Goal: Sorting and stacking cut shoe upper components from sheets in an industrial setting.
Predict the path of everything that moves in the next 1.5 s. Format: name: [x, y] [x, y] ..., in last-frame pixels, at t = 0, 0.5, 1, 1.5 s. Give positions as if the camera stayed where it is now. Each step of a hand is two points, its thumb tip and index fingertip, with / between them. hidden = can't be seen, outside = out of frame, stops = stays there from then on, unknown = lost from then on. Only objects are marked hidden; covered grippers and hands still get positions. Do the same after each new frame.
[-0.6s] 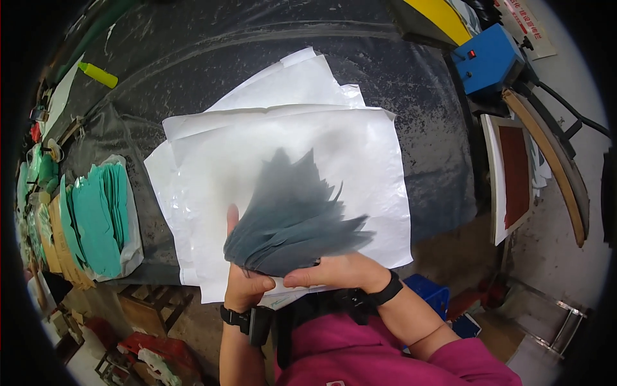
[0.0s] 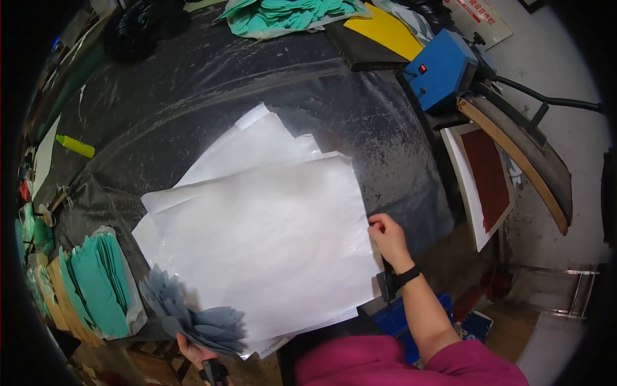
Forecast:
stack of gray cut shoe upper pieces: [193, 317] [204, 298] [206, 297] [190, 336]
stack of large white sheets: [262, 241] [262, 225] [266, 230] [333, 247]
left hand: [178, 334]/[184, 313] [195, 288]/[217, 267] [190, 312]/[203, 293] [171, 343]/[182, 321]
right hand: [368, 227]/[371, 215] [328, 195]/[342, 189] [327, 237]/[318, 224] [395, 279]/[386, 271]

